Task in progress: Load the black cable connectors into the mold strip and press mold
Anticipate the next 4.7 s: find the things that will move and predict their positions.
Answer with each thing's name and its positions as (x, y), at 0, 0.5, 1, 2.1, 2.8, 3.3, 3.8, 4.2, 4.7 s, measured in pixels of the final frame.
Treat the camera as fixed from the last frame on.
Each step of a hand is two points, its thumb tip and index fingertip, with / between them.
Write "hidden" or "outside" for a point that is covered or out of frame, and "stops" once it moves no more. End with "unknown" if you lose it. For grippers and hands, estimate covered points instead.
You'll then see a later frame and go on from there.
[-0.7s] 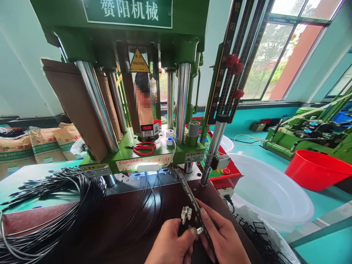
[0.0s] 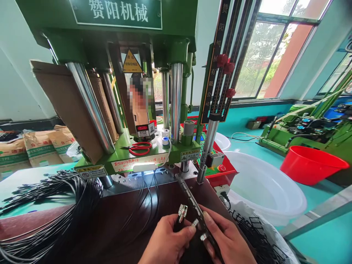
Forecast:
bunch of black cables with metal connectors: (181, 219) (181, 219) (176, 215) (179, 220) (178, 220) (178, 221) (170, 219) (176, 217) (177, 217)
dark metal mold strip: (197, 211) (194, 214) (200, 215) (195, 217) (196, 219) (195, 221) (199, 222) (197, 224) hidden
left hand: (198, 224)/(191, 229) (197, 227)/(191, 232) (184, 214)/(182, 218) (191, 223)/(186, 225) (192, 220)/(189, 229) (193, 221)/(187, 231) (174, 217)/(175, 211) (185, 216)/(182, 218) (185, 215)/(183, 218)
right hand: (202, 211)/(193, 205) (198, 216)/(190, 208) (205, 216)/(197, 209) (201, 219)/(191, 214) (205, 222)/(193, 217) (202, 225)/(190, 219) (207, 228)/(195, 220) (206, 228)/(193, 224) unknown

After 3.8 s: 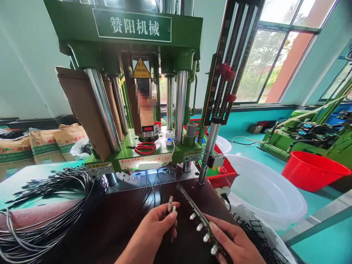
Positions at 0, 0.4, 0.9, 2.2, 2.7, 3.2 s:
bunch of black cables with metal connectors: (174, 214) (179, 214) (180, 213) (180, 207) (178, 205) (179, 204)
left hand: (178, 212)/(179, 207) (189, 212)/(185, 215) (189, 211)/(186, 215) (184, 205)/(180, 207) stops

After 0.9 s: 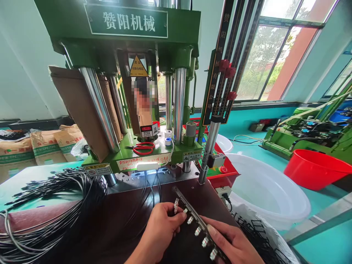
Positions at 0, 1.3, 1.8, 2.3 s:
bunch of black cables with metal connectors: (179, 214) (179, 208) (177, 206) (178, 205)
left hand: (188, 213)/(185, 216) (183, 206)/(178, 208) stops

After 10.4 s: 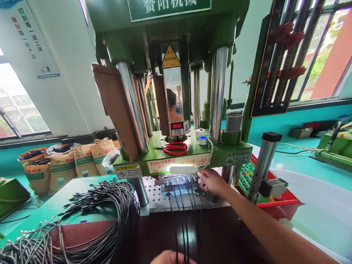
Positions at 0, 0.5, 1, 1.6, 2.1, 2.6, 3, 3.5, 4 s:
bunch of black cables with metal connectors: (183, 216) (185, 202) (187, 211) (181, 215) (182, 214) (180, 214) (189, 209) stops

